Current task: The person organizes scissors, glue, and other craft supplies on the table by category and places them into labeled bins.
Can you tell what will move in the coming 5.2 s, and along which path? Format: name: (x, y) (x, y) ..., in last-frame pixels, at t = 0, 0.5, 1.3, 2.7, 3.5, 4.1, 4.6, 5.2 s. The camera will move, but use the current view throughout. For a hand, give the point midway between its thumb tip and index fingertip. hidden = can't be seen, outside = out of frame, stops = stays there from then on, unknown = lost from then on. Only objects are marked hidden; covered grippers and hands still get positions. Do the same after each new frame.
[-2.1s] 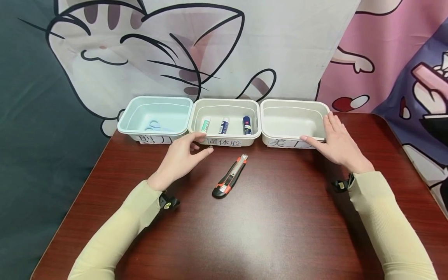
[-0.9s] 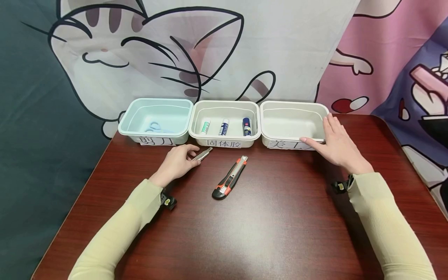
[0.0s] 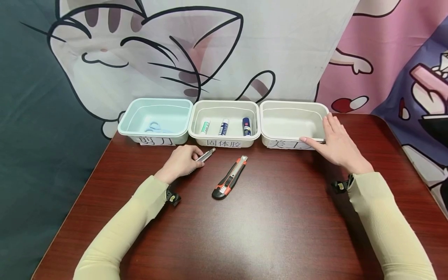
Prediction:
slim silver and black utility knife: (202, 158) (203, 159) (209, 159) (246, 135) (266, 120) (275, 108) (276, 109) (287, 113)
left hand: (202, 160) (204, 161) (210, 157) (250, 131) (270, 113) (277, 100) (279, 102) (292, 99)

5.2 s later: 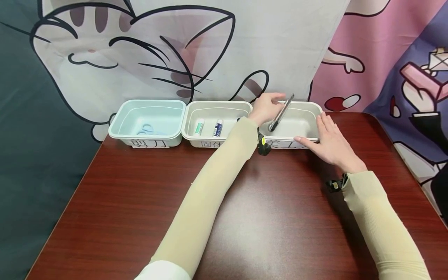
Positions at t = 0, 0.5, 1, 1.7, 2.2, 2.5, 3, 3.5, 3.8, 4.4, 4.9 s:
slim silver and black utility knife: (281, 114) (280, 133) stops
left hand: (286, 99) (290, 88) (282, 71) (270, 98) (264, 119) (260, 132) (243, 152) (233, 168) (230, 173) (231, 178) (232, 179)

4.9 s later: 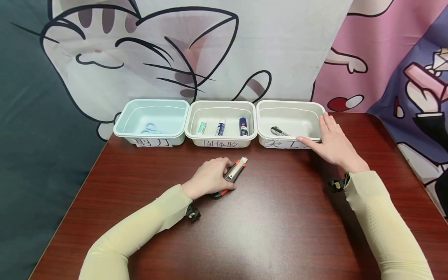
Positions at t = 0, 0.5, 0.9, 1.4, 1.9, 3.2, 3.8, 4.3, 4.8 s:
large orange and black utility knife: (230, 177) (231, 177) (232, 176) (235, 171) (237, 170) (264, 153) (284, 114) (293, 105) (290, 111)
left hand: (234, 178) (233, 180) (234, 180) (237, 174) (240, 173) (266, 155) (287, 116) (293, 106) (294, 103)

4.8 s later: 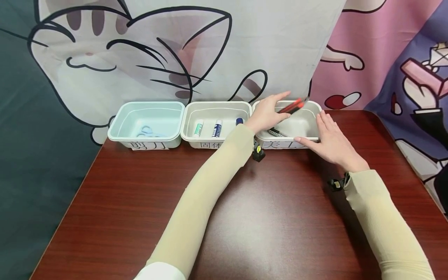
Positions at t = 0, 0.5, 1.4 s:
large orange and black utility knife: (287, 110) (282, 124) (282, 124)
left hand: (291, 102) (290, 98) (264, 101)

